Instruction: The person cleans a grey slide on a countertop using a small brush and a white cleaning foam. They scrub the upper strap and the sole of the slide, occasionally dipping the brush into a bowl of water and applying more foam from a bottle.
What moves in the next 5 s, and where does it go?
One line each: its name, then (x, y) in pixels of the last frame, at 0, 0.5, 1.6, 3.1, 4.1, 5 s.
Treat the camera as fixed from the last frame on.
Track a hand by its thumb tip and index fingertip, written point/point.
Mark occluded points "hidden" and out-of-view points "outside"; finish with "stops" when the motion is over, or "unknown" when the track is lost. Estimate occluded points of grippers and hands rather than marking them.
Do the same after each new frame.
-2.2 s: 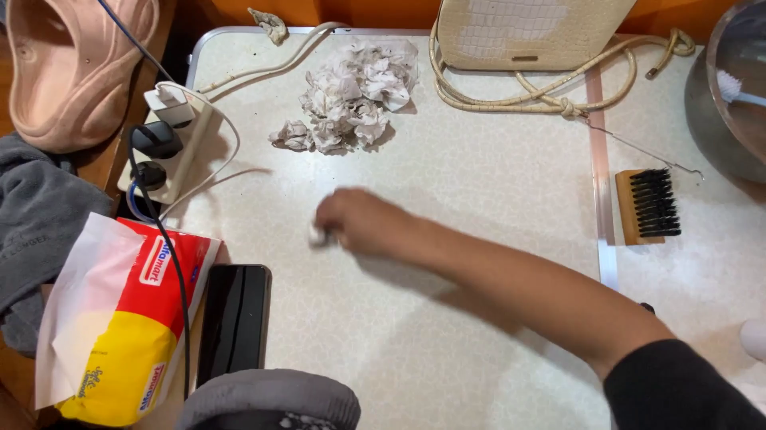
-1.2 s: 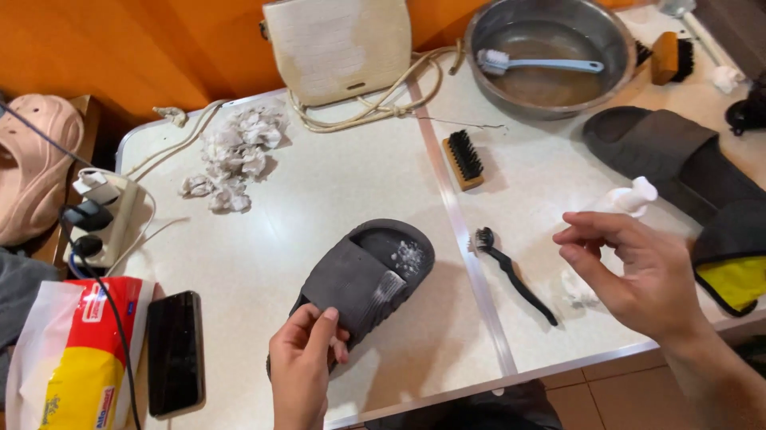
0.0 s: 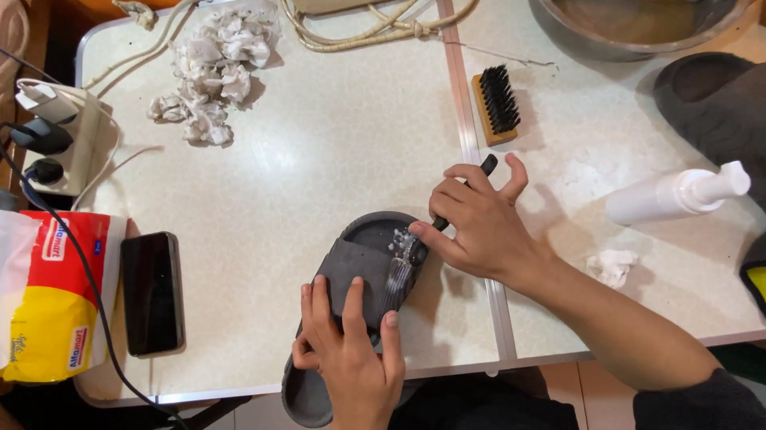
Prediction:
small black long-handled brush: (452, 208) (457, 208) (447, 205) (449, 215) (428, 211) (417, 212)
right hand: (418, 220)/(445, 228) (416, 214)/(439, 228) (412, 222)/(431, 231) (407, 221)/(422, 237) (386, 218)/(405, 230) (388, 228)/(400, 235)

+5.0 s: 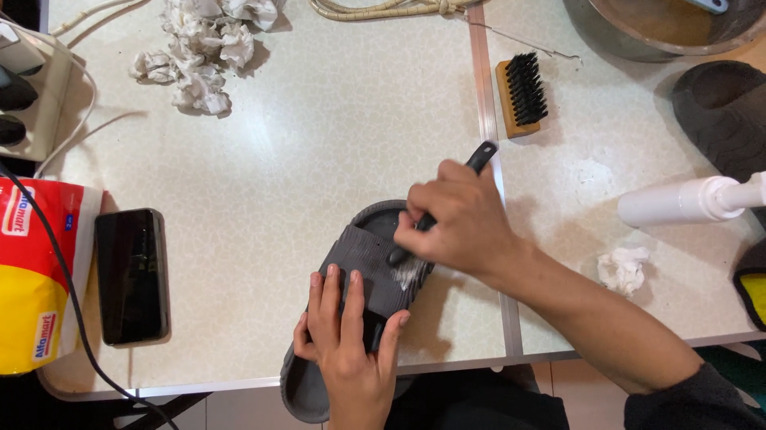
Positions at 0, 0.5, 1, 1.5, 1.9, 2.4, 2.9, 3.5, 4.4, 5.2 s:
small black long-handled brush: (442, 204) (438, 204) (435, 200) (445, 207) (458, 207) (470, 197) (466, 195) (448, 230) (468, 204) (461, 187)
right hand: (407, 220)/(421, 228) (401, 219)/(426, 224) (401, 213)/(425, 219) (407, 213)/(432, 227) (411, 210)/(440, 227) (423, 199)/(446, 214) (419, 202)/(442, 218) (413, 219)/(438, 235) (426, 216)/(451, 235) (415, 205)/(437, 220)

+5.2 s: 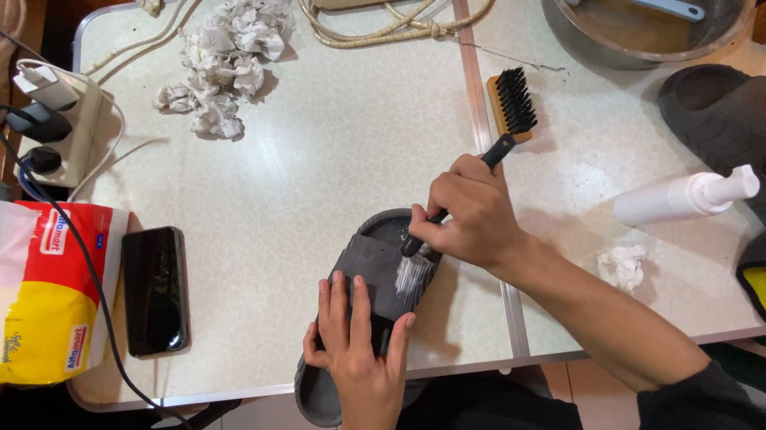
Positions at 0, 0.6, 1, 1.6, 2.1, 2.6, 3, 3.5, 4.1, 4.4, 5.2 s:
small black long-handled brush: (457, 195) (468, 222) (469, 217) (476, 203) (482, 206) (486, 198) (474, 227) (481, 215) (476, 221) (465, 228) (465, 222)
right hand: (416, 213)/(436, 227) (428, 223)/(447, 240) (440, 226)/(455, 238) (444, 214)/(457, 227) (448, 211)/(463, 227) (448, 208)/(465, 225) (444, 219)/(459, 237) (436, 214)/(455, 236) (444, 211)/(461, 230) (437, 221)/(454, 239) (438, 215)/(452, 234)

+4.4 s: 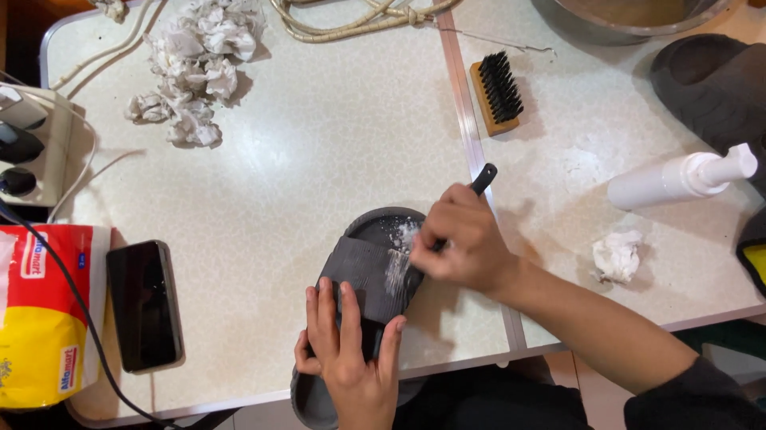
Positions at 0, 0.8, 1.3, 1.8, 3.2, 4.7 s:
small black long-handled brush: (450, 227) (450, 222) (436, 231) (444, 222) (444, 196) (451, 201)
right hand: (421, 222)/(439, 240) (422, 215)/(437, 235) (412, 225)/(429, 244) (411, 218)/(430, 239) (411, 209)/(431, 227) (421, 213)/(436, 224)

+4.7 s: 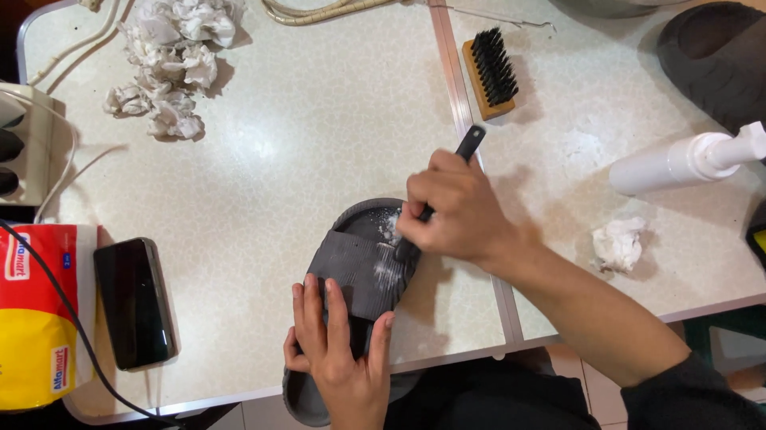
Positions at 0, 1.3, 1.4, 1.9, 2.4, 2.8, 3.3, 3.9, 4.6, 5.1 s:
small black long-handled brush: (440, 191) (437, 202) (433, 199) (443, 196) (430, 203) (432, 196) (434, 193) (443, 183) (441, 195) (449, 180)
right hand: (410, 205)/(425, 216) (410, 209)/(428, 224) (410, 211)/(425, 225) (408, 195)/(431, 215) (400, 204)/(426, 223) (400, 198)/(421, 218) (400, 193)/(426, 211) (407, 191)/(427, 213) (406, 197)/(431, 216) (414, 182)/(438, 203)

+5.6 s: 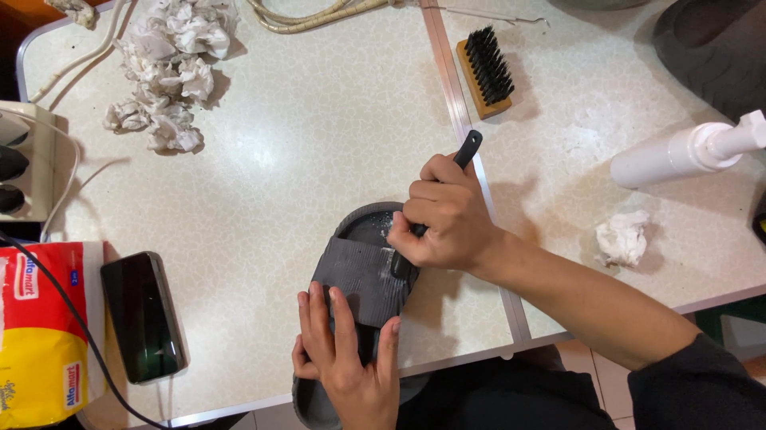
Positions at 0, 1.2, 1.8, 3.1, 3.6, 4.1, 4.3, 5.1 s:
small black long-handled brush: (436, 204) (438, 201) (443, 193) (443, 192) (439, 192) (446, 188) (444, 192) (440, 202)

